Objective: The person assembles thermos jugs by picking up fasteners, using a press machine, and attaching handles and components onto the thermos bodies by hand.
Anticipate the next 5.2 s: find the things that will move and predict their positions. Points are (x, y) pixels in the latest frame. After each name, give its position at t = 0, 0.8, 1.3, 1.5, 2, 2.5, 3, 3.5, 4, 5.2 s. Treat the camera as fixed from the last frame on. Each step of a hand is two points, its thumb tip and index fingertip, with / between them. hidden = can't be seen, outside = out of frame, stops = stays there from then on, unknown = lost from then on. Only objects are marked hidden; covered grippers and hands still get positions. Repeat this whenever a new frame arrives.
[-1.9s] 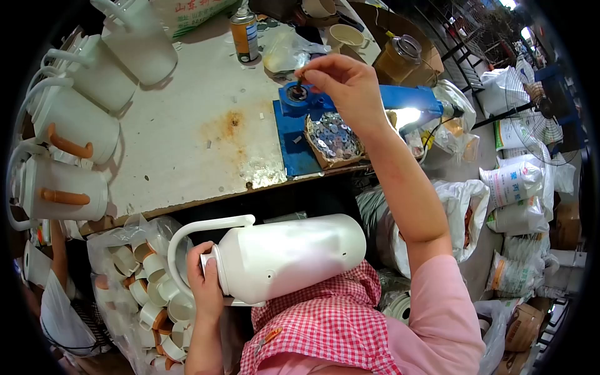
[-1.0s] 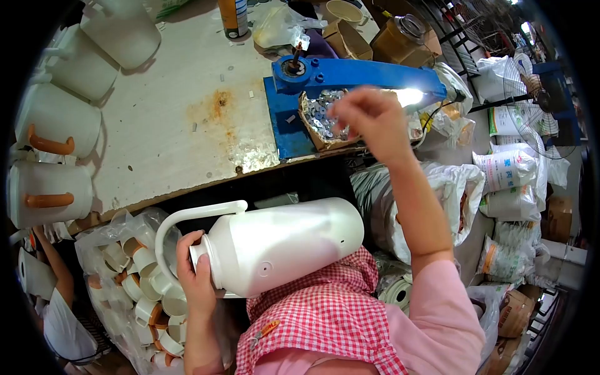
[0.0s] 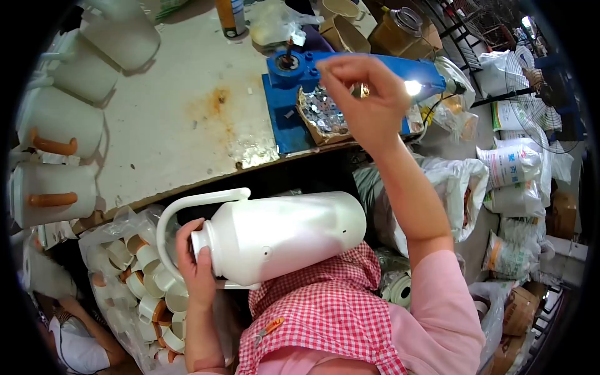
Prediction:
white thermos jug body: (279, 236) (276, 233) (276, 233) (271, 232) (174, 133) (320, 68) (327, 65) (335, 67) stops
small silver washer: (319, 64) (286, 33) (287, 39) (290, 41) hidden hidden hidden hidden hidden hidden
left hand: (206, 249)/(197, 224) (204, 245)/(197, 222) (204, 245)/(196, 223) (187, 243)/(184, 223) (67, 205)/(78, 186) (198, 62)/(211, 57) (208, 58)/(222, 51) (222, 56)/(233, 52) (215, 62)/(233, 60) (288, 44)/(277, 22)
right hand: (326, 77)/(331, 70) (301, 41)/(302, 35) (303, 45)/(300, 44) (315, 59)/(313, 52) (249, 79)/(250, 56) (414, 66)/(413, 56) (420, 65)/(417, 56) (425, 68)/(422, 58) (421, 64)/(416, 55) (406, 197)/(406, 195)

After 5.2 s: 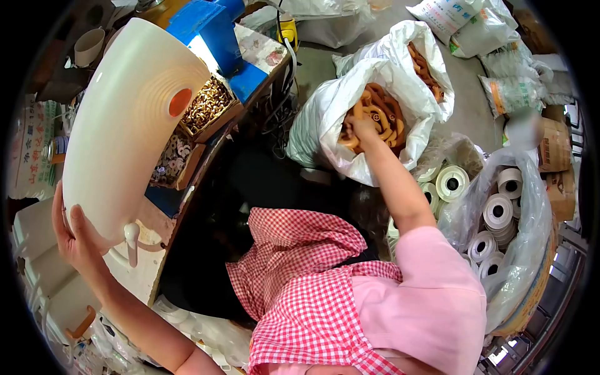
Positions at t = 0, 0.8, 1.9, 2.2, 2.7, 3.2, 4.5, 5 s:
white thermos jug body: (122, 131) (103, 170) (101, 214) (96, 213) (96, 216) (88, 189) (138, 282) (135, 289)
orange curved handle: hidden (277, 181) (63, 207) (62, 215) (65, 203) (50, 152) (104, 304) (111, 309)
small brass rivet: hidden hidden hidden hidden hidden hidden (176, 108) (71, 215)
left hand: (70, 204)/(61, 186) (80, 204)/(61, 189) (81, 211)/(69, 199) (81, 208)/(68, 198) (81, 208)/(71, 206) (84, 208)/(58, 199) (119, 327)/(123, 333) (126, 333)/(130, 336)
right hand: (347, 119)/(347, 116) (261, 131)/(248, 124) (47, 200)/(56, 188) (51, 221)/(52, 202) (53, 203)/(55, 190) unknown

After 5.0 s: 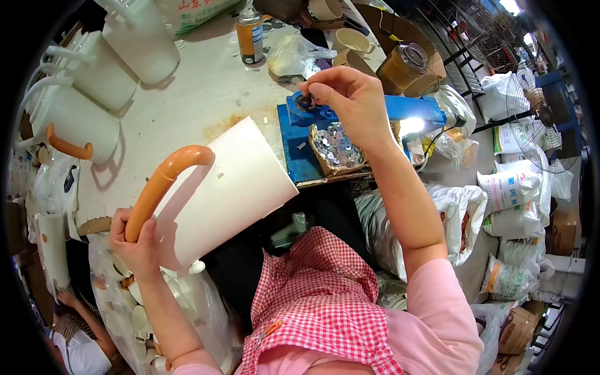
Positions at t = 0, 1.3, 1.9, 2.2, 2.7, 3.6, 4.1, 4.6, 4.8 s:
white thermos jug body: (217, 195) (228, 193) (218, 188) (247, 123) (285, 108) (304, 130) (303, 134) (310, 133) (312, 137)
orange curved handle: (159, 180) (172, 180) (156, 168) (201, 66) (243, 57) (299, 61) (303, 69) (305, 72) (309, 76)
left hand: (149, 216)/(140, 221) (163, 217)/(148, 217) (143, 204)/(133, 210) (168, 101)/(150, 111) (219, 84)/(197, 89) (322, 69)/(296, 66) (325, 81)/(295, 72) (327, 84)/(294, 76) (322, 78)/(301, 77)
right hand: (310, 86)/(308, 82) (330, 90)/(331, 84) (317, 133)/(321, 125) (336, 114)/(322, 97) (353, 111)/(339, 96) (350, 107)/(331, 101) (349, 104)/(329, 98) (351, 104)/(332, 101) (345, 108)/(331, 110)

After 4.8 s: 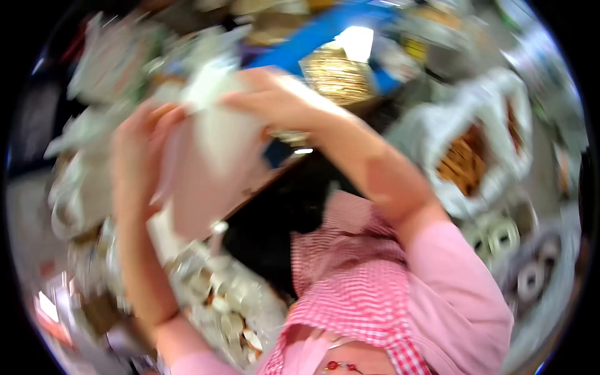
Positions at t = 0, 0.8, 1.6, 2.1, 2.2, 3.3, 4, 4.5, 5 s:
white thermos jug body: (214, 150) (327, 254) (415, 321) (400, 311) (418, 295) (305, 263) (317, 268) (250, 312) (110, 264)
orange curved handle: (169, 114) (309, 313) (439, 310) (410, 303) (416, 305) (268, 293) (299, 290) (224, 325) (115, 269)
white round thermos base cap: hidden hidden hidden hidden hidden (387, 190) (378, 155) (354, 152) (154, 238)
left hand: (173, 111)/(170, 116) (278, 275)/(264, 247) (434, 284)/(412, 269) (403, 276)/(387, 264) (398, 271)/(389, 263) (288, 290)/(277, 274) (313, 295)/(295, 273) (252, 314)/(226, 298) (133, 255)/(131, 252)
right hand: (224, 102)/(228, 105) (526, 270)/(533, 267) (534, 240)/(539, 236) (538, 247)/(543, 243) (536, 253)/(542, 249) (390, 228)/(394, 206) (377, 229)/(368, 189) (428, 70)/(395, 65) (349, 155)/(339, 150)

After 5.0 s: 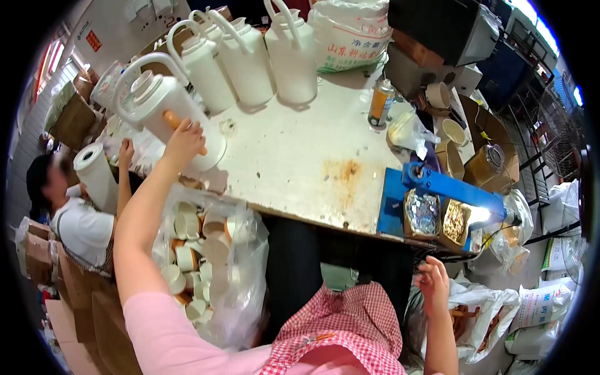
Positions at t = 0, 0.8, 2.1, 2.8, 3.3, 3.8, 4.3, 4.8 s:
white thermos jug body: (173, 117) (197, 127) stops
white thermos jug body: (292, 61) (291, 82) (340, 295) stops
orange curved handle: (180, 128) (201, 129) (201, 129) (201, 129) (201, 129) (201, 129) hidden hidden
small brass rivet: hidden hidden (455, 219) (420, 163) (423, 160) (423, 160) (423, 160) hidden
small silver washer: hidden hidden hidden hidden hidden (433, 208) (427, 156) (425, 159)
left hand: (196, 143)/(197, 138) (255, 49)/(248, 23) (300, 278)/(292, 251) (302, 278)/(296, 249) (307, 276)/(297, 247) (308, 276)/(298, 247) (304, 277)/(298, 247) (301, 270)/(298, 251)
right hand: (436, 265)/(429, 258) (351, 252)/(361, 232) (457, 219)/(460, 219) (423, 163)/(424, 159) (419, 215)/(420, 213) (433, 208)/(434, 205) (431, 165)/(431, 162) (430, 170)/(430, 167)

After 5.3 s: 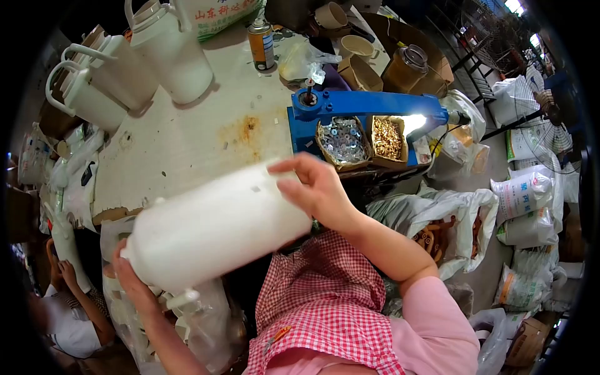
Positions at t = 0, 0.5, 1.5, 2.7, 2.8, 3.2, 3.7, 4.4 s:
white thermos jug body: (220, 227) (217, 131) (341, 104) (342, 106) (341, 106) (344, 103) (370, 110) (335, 122)
orange curved handle: hidden hidden hidden hidden hidden (459, 238) (362, 274) (376, 108)
left hand: (122, 256)/(127, 239) (102, 177)/(112, 162) (243, 97)/(250, 89) (310, 85)/(301, 61) (308, 84)/(298, 61) (305, 82)/(299, 59) (331, 100)/(319, 69) (325, 100)/(304, 72)
right hand: (284, 182)/(281, 169) (284, 117)/(278, 110) (421, 119)/(412, 113) (422, 220)/(424, 216) (418, 219)/(422, 217) (462, 229)/(466, 236) (353, 286)/(354, 266) (319, 63)/(327, 75)

